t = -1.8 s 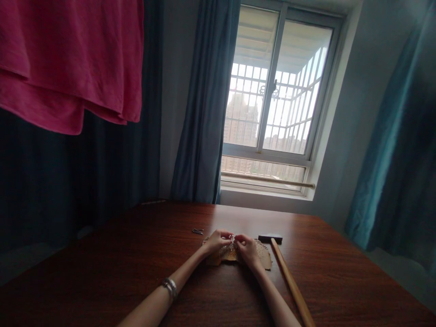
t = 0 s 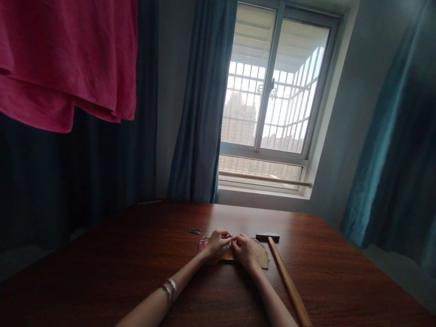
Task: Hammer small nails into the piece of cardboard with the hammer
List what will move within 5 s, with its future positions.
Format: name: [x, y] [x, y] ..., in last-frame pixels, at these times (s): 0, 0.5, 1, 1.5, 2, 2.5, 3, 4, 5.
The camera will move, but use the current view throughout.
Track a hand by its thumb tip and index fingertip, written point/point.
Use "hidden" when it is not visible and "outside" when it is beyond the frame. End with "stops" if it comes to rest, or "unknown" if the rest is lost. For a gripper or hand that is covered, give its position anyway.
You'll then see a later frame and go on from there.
wooden-handled hammer: [281, 267] [283, 269] [277, 259] [252, 255] [251, 256] [250, 256] [247, 257] [274, 255] [289, 268]
right hand: [234, 241]/[231, 242] [287, 276]/[290, 270] [281, 272]/[281, 281] [262, 271]/[264, 286] [260, 271]/[261, 286] [258, 270]/[259, 284] [257, 271]/[257, 285] [276, 269]/[277, 263] [297, 284]/[296, 274]

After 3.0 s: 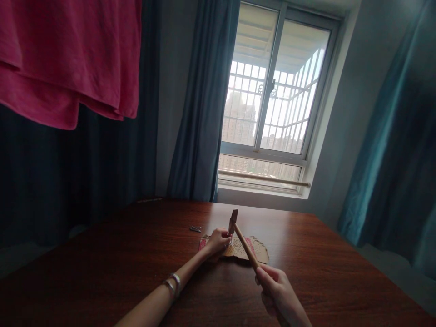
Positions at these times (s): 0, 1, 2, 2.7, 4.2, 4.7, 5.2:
wooden-handled hammer: [249, 253] [274, 252] [288, 265] stops
left hand: [231, 237]/[231, 240] [230, 238]/[231, 239] [230, 241]/[231, 232] [227, 237]/[227, 238] [201, 228]/[201, 227] [197, 229]/[192, 224] [194, 232]/[191, 228]
right hand: [258, 266]/[258, 280] [276, 265]/[276, 259] [295, 279]/[294, 270] [294, 279]/[293, 270] [295, 282]/[293, 278] [294, 281]/[293, 277] [291, 279]/[293, 275]

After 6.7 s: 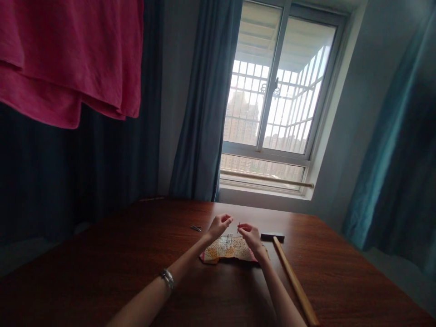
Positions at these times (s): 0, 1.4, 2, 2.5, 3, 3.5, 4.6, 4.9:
wooden-handled hammer: [287, 267] [287, 267] [287, 267] [288, 268] [280, 257] [255, 255] stops
small metal nail: [239, 226] [235, 237] stops
left hand: [233, 218]/[233, 222] [236, 237]/[235, 237] [233, 237]/[234, 237] stops
right hand: [238, 228]/[237, 227] [236, 240]/[233, 242] [289, 256]/[289, 253] [297, 289]/[298, 289] [288, 272]/[286, 268] [268, 275]/[262, 267] [269, 278]/[262, 270] [269, 279]/[262, 270]

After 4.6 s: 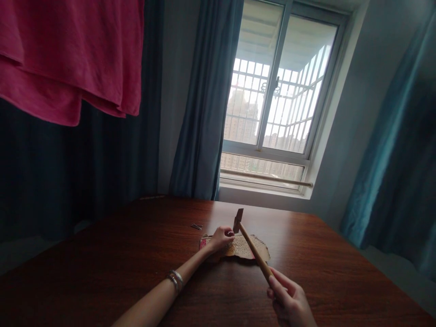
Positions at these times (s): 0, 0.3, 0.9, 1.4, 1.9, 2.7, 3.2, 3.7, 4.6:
wooden-handled hammer: [256, 253] [256, 253] [257, 253] [293, 264] [300, 273] stops
left hand: [233, 237]/[234, 237] [233, 237]/[234, 237] [234, 237]/[234, 237] [233, 237]/[234, 237] [234, 237]/[234, 237] [235, 237]/[236, 237] [239, 237]/[237, 226] unknown
right hand: [271, 275]/[263, 267] [271, 275]/[263, 267] [272, 275]/[265, 267] [301, 287]/[304, 282] [311, 295]/[313, 287] [302, 287]/[302, 275] [245, 243]/[244, 235] [246, 242]/[244, 234] [260, 238]/[256, 233]

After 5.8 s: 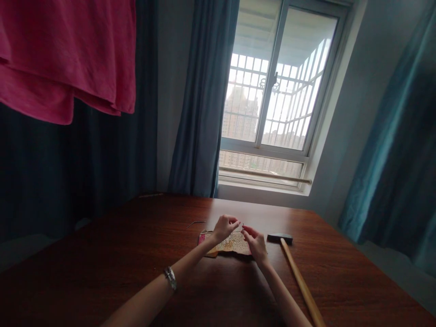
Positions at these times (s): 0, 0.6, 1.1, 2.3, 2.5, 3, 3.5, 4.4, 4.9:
wooden-handled hammer: [294, 268] [294, 268] [294, 268] [294, 268] [294, 268] [294, 268] [294, 267] [269, 251] [257, 250]
small metal nail: [243, 227] [243, 227] [239, 230] [237, 232] stops
left hand: [239, 221]/[239, 225] [222, 249]/[226, 227] [223, 254]/[229, 232] [238, 232]/[238, 228] [236, 231]/[237, 231] stops
right hand: [243, 230]/[241, 226] [244, 225]/[243, 223] [240, 228]/[238, 227] [238, 232]/[235, 232] [238, 233]/[235, 234] [239, 238]/[235, 236] [302, 284]/[307, 278] [282, 276]/[279, 268] [270, 270]/[265, 264]

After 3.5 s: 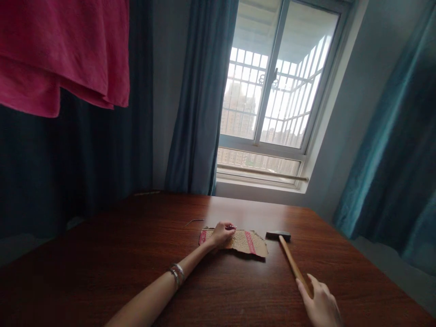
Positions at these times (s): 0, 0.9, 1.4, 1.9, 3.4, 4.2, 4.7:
wooden-handled hammer: [293, 264] [269, 250] [258, 248] [258, 249] [257, 246] [259, 247] [290, 256]
left hand: [235, 230]/[236, 230] [234, 231]/[235, 230] [234, 231]/[235, 231] [234, 231]/[235, 231] [234, 231]/[234, 230] [234, 231]/[235, 227] [216, 209]/[218, 208]
right hand: [301, 280]/[305, 274] [283, 275]/[279, 266] [272, 269]/[266, 262] [270, 269]/[265, 261] [269, 265]/[263, 258] [270, 267]/[265, 259] [296, 275]/[296, 272]

